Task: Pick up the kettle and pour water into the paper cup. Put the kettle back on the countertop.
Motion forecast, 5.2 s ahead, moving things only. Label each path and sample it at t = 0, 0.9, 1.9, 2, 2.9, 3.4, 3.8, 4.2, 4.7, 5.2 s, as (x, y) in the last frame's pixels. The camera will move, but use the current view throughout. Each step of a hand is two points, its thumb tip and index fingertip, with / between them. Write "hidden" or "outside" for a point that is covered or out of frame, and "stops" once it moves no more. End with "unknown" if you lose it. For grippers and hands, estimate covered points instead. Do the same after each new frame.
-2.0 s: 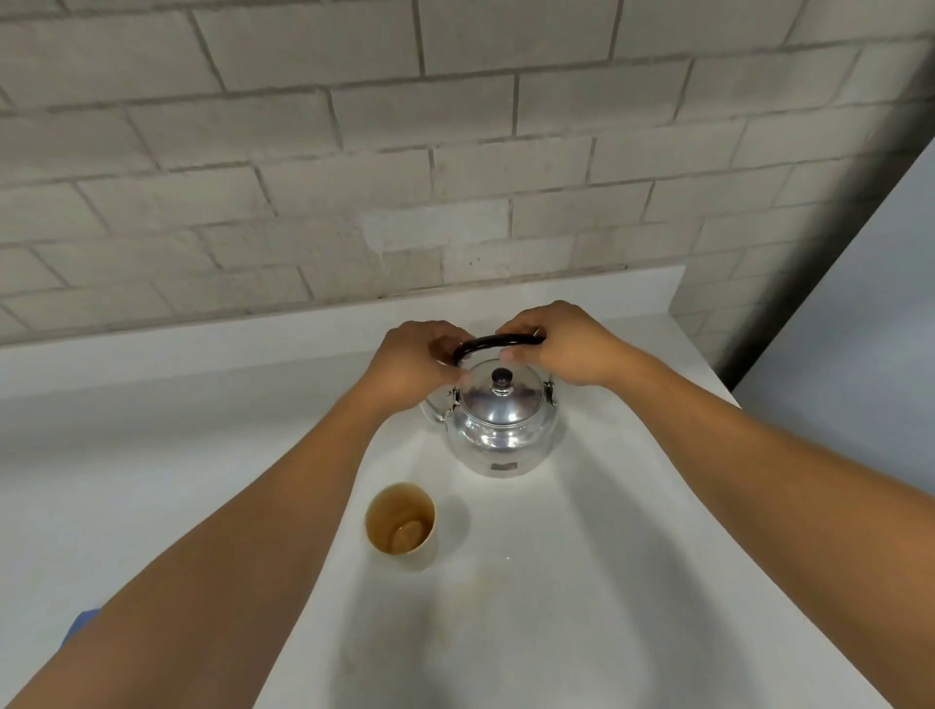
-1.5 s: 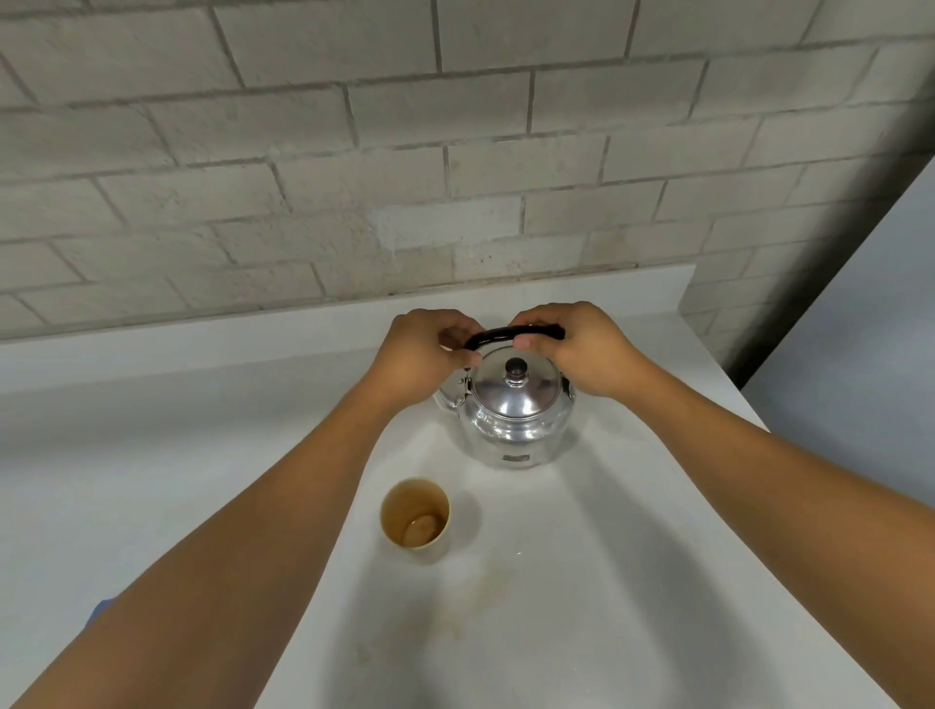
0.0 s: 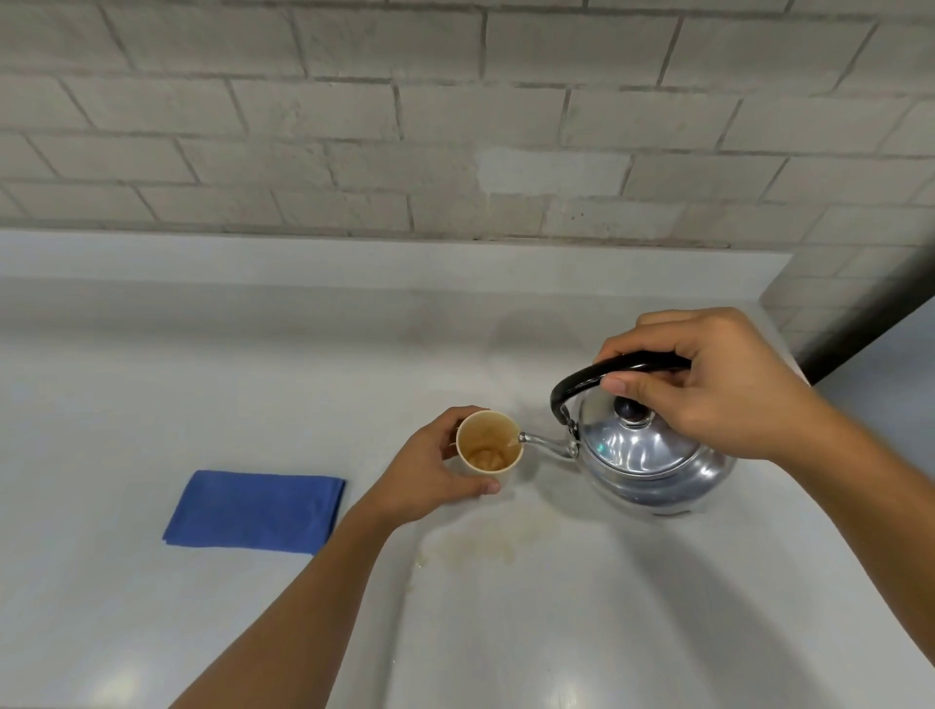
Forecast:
silver kettle with black handle: (650, 449) (660, 419) (672, 422) (672, 422) (670, 446) (659, 426) (636, 389) (610, 375) (596, 373) (593, 375)
left hand: (503, 487)/(490, 411) (501, 486)/(488, 413) (504, 487)/(490, 413) (504, 487)/(490, 414) (503, 488)/(490, 415) (491, 483)/(469, 382) (574, 359)/(566, 302) (575, 322)/(585, 298) (569, 323)/(577, 303) (567, 331)/(570, 294)
right hand: (607, 385)/(597, 376) (589, 368)/(580, 363) (571, 368)/(570, 363) (571, 369)/(570, 363) (629, 371)/(626, 361) (670, 347)/(670, 338) (646, 314)/(647, 305) (625, 304)/(622, 296) (613, 309)/(611, 301) (611, 308)/(609, 288)

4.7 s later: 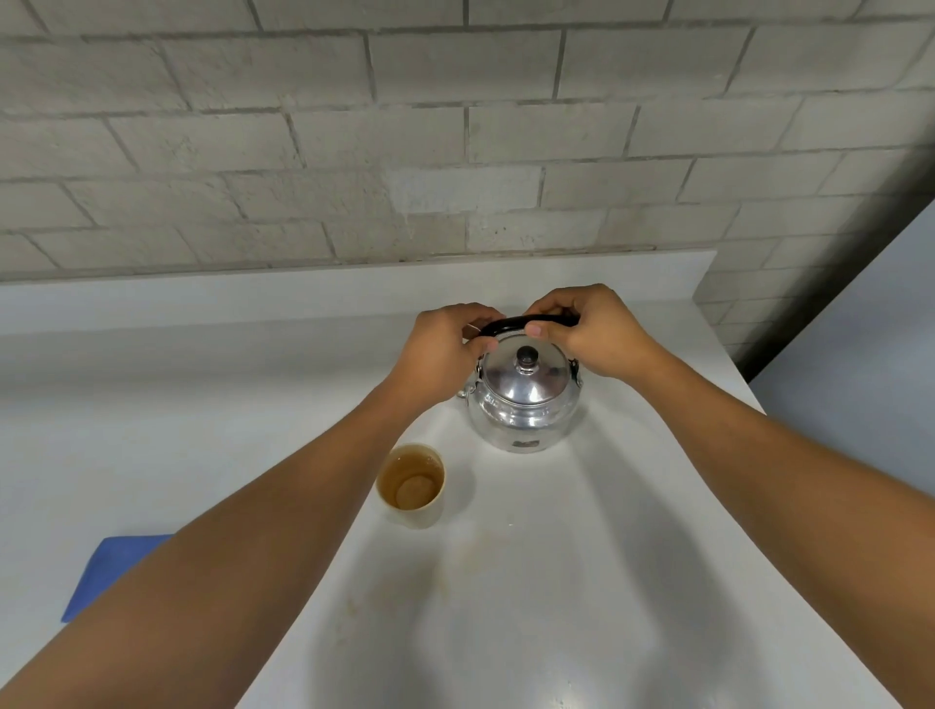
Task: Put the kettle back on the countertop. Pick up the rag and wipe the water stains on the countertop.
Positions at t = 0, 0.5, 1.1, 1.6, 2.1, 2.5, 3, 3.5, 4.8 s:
blue rag: (114, 570) (114, 570) (114, 570) (140, 602) (158, 589) (115, 611) (273, 682) (469, 706) (552, 554)
left hand: (489, 343)/(496, 322) (485, 353)/(485, 315) (275, 495)/(285, 464) (143, 558)/(166, 529) (134, 552)/(158, 532) (95, 576)/(99, 584) (237, 627)/(251, 624) (417, 660)/(410, 658) (286, 701)/(270, 586)
right hand: (528, 327)/(525, 319) (523, 326)/(521, 306) (297, 454)/(286, 439) (240, 553)/(242, 529) (230, 550)/(254, 520) (213, 570)/(215, 575) (396, 588)/(392, 584) (543, 615)/(545, 603) (544, 537)/(560, 493)

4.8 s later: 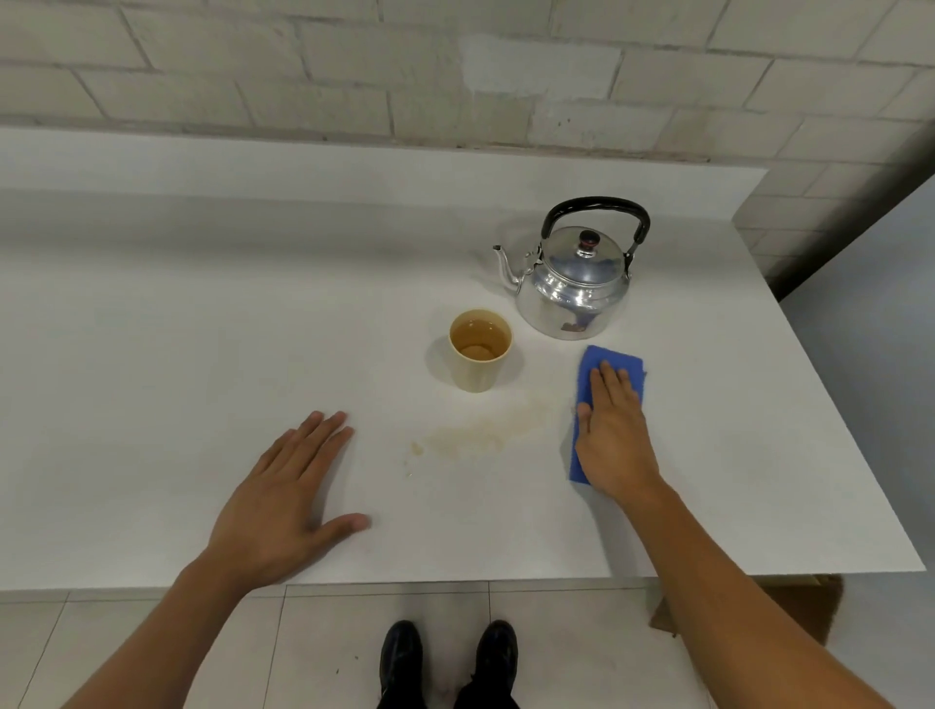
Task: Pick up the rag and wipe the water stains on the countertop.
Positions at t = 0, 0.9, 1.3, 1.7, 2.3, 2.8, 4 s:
blue rag: (605, 409) (520, 437) (541, 474) (433, 459) (445, 451) (431, 511) (506, 494)
left hand: (365, 510)/(344, 424) (367, 512)/(343, 424) (368, 518)/(344, 425) (369, 523)/(342, 423) (370, 527)/(344, 425) (371, 537)/(342, 426) (360, 498)/(343, 427)
right hand: (587, 407)/(603, 373) (526, 456)/(507, 414) (563, 493)/(529, 461) (450, 491)/(415, 434) (457, 472)/(432, 426) (450, 542)/(409, 501) (531, 506)/(485, 478)

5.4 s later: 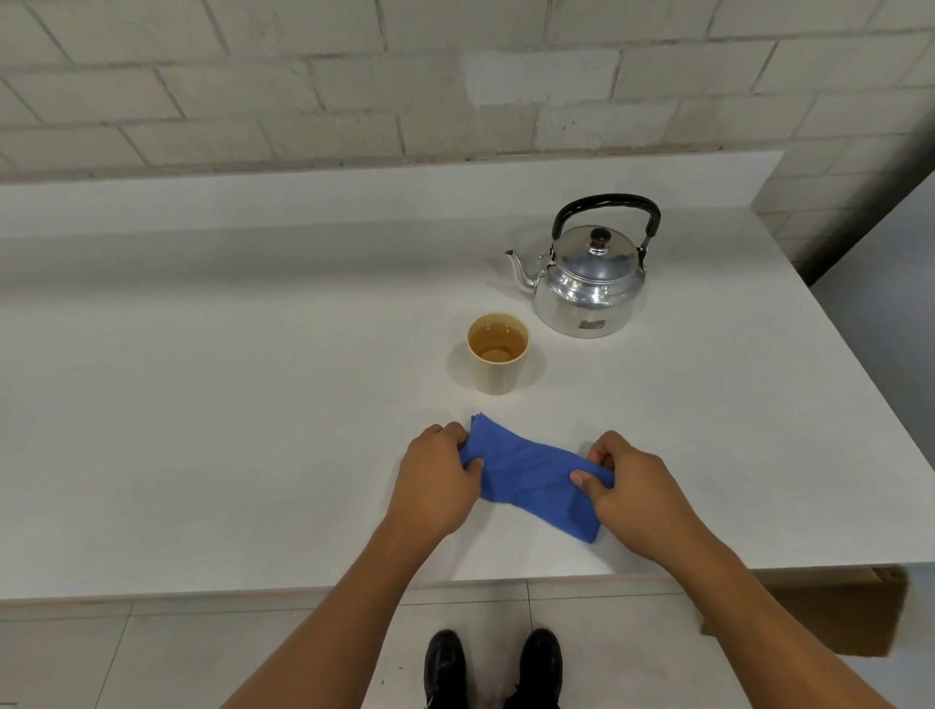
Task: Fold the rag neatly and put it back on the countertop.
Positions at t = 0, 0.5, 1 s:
blue rag: (535, 475) (396, 436) (284, 413)
left hand: (472, 453)/(464, 456) (335, 432)/(324, 432) (224, 412)/(209, 415)
right hand: (577, 475)/(593, 478) (455, 429)/(454, 418) (342, 397)/(342, 385)

